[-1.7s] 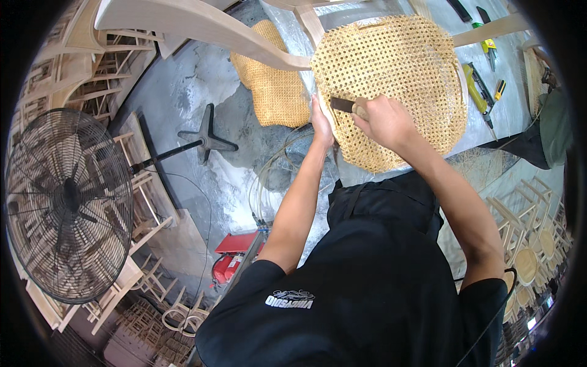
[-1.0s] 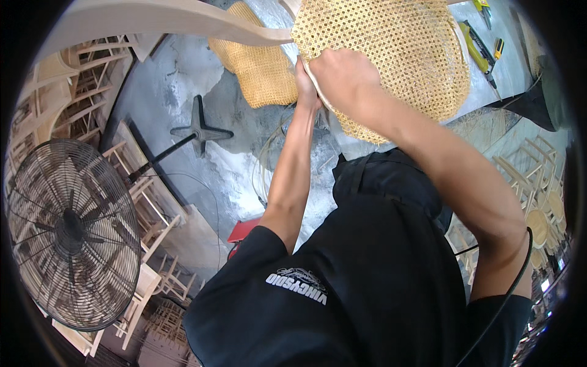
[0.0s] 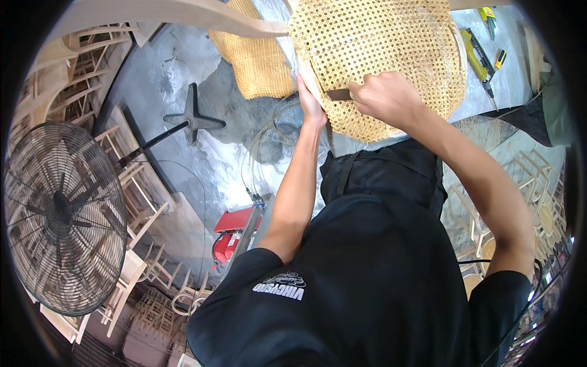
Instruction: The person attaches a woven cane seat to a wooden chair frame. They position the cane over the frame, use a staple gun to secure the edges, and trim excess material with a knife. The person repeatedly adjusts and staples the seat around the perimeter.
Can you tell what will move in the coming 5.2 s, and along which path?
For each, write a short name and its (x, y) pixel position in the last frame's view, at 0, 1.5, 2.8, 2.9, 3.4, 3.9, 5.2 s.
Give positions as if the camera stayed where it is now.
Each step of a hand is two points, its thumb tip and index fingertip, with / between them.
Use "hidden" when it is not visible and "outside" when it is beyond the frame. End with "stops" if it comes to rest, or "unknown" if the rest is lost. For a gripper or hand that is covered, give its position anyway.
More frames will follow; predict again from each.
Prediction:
wooden-handled putty knife: (347, 94) (398, 68) (470, 85) (468, 83) (458, 72) (470, 72) hidden
woven cane seat sheet: (376, 60) (376, 60) (392, 56) (392, 55) (395, 55) (385, 55) (385, 52)
left hand: (295, 72)/(317, 59) (287, 68)/(308, 61) (444, 69)/(436, 45) (445, 69)/(437, 45) (445, 65)/(438, 41) (391, 82)/(368, 63) (448, 68)/(436, 41)
right hand: (363, 100)/(368, 97) (400, 83)/(406, 69) (470, 91)/(470, 83) (469, 90)/(469, 82) (459, 81)/(459, 70) (471, 81)/(470, 73) (443, 29)/(422, 33)

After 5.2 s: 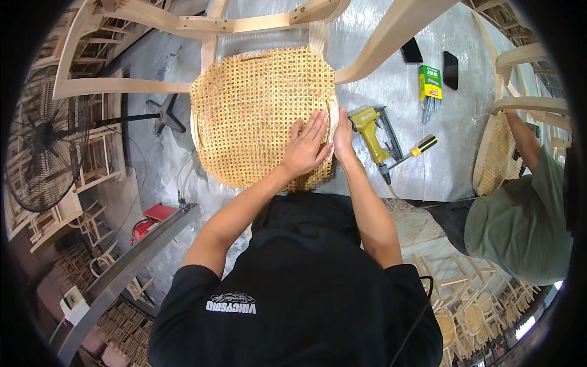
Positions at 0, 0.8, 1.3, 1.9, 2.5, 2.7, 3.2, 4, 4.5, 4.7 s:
left hand: (330, 145)/(325, 117) (309, 152)/(305, 123) (299, 162)/(301, 135) (323, 144)/(321, 114) (320, 144)/(319, 116) (310, 140)/(315, 112) (314, 132)/(323, 110) (317, 133)/(328, 110) (318, 135)/(326, 109) (323, 138)/(323, 111)
right hand: (345, 106)/(327, 108) (334, 116)/(334, 115) (324, 112)/(333, 120) (329, 113)/(331, 121) (332, 120)/(329, 121) (318, 121)/(329, 122) (322, 120)/(329, 124) (325, 119)/(329, 122) (325, 118)/(330, 121) (330, 118)/(329, 122)

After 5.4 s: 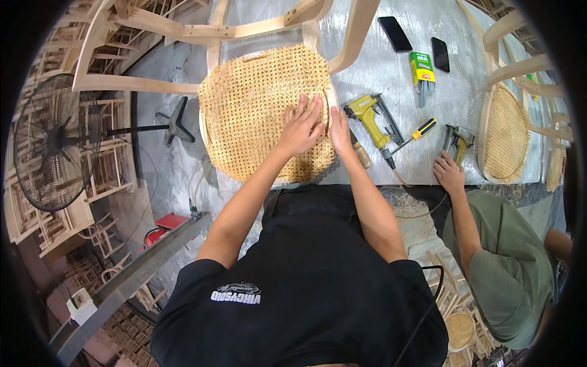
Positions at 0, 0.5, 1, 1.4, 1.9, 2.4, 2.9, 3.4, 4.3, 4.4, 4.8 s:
yellow-green pneumatic staple gun: (372, 121) (372, 121) (372, 121) (372, 121) (372, 121) (372, 121) (372, 121) (368, 116) (378, 185) (361, 184) (254, 123)
left hand: (321, 126)/(318, 100) (319, 128)/(321, 105) (322, 127)/(323, 106) (329, 129)/(324, 104) (321, 129)/(318, 104) (323, 134)/(322, 109) (303, 132)/(297, 105) (266, 147)/(254, 125) (240, 153)/(235, 140) (220, 146)/(207, 135) (223, 121)/(214, 112)
right hand: (331, 105)/(328, 111) (324, 105)/(328, 111) (342, 105)/(326, 105) (341, 104)/(326, 105) (329, 107)/(334, 110) (335, 108)/(334, 107) (324, 103)/(333, 108) (360, 113)/(369, 109) (369, 185)/(376, 176) (351, 186)/(358, 175) (265, 131)/(251, 111)

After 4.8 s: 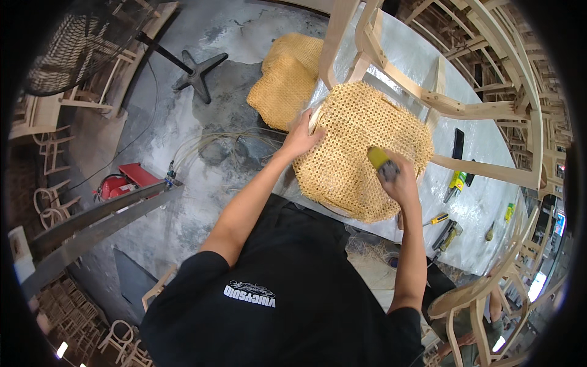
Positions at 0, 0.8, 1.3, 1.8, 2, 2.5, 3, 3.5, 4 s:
yellow-green pneumatic staple gun: (383, 165) (334, 122) (334, 127) (329, 135) (327, 135) (324, 143) (327, 157) (354, 235) (357, 240)
left hand: (324, 126)/(309, 107) (311, 119)/(323, 126) (312, 117)/(325, 124) (312, 116)/(325, 123) (311, 116)/(324, 122) (310, 115)/(322, 121) (305, 112)/(320, 119) (298, 109)/(311, 115) (304, 132)/(294, 132)
right hand: (380, 173)/(381, 151) (336, 137)/(332, 120) (336, 139)/(332, 122) (333, 146)/(328, 127) (332, 147)/(327, 127) (329, 154)/(323, 134) (330, 165)/(322, 142) (347, 241)/(359, 222) (352, 244)/(363, 228)

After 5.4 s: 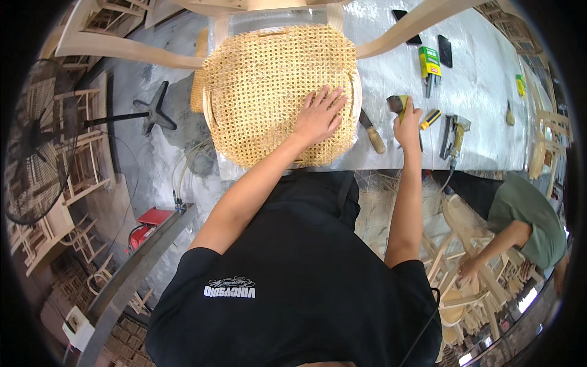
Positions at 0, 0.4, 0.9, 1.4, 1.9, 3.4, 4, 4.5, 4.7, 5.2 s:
yellow-green pneumatic staple gun: (402, 110) (392, 103) (397, 113) stops
left hand: (342, 117)/(346, 95) (256, 109)/(242, 93) (271, 110)/(264, 93) (248, 102)/(235, 83) (217, 87)/(216, 85) (216, 90)/(220, 88) (212, 87)/(217, 89) (217, 88)/(222, 87) stops
right hand: (399, 119)/(412, 96) (390, 110)/(397, 89) (368, 138)/(376, 122) (362, 145)/(366, 138) (323, 159)/(323, 163) (326, 164)/(326, 166) (319, 161)/(313, 165) (313, 180)/(318, 180) (316, 160)/(314, 159) (324, 161)/(322, 161)

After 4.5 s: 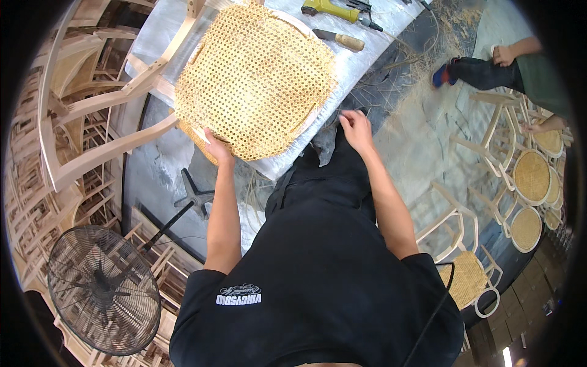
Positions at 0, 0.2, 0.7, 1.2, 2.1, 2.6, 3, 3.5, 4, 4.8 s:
right hand: (343, 116)/(347, 113) (326, 98)/(325, 100) (332, 92)/(333, 95) (325, 91)/(329, 99) (332, 94)/(335, 94) (329, 93)/(329, 92) (336, 105)/(336, 104) (326, 106)/(328, 99) (325, 99)/(325, 101) (325, 99)/(325, 93)

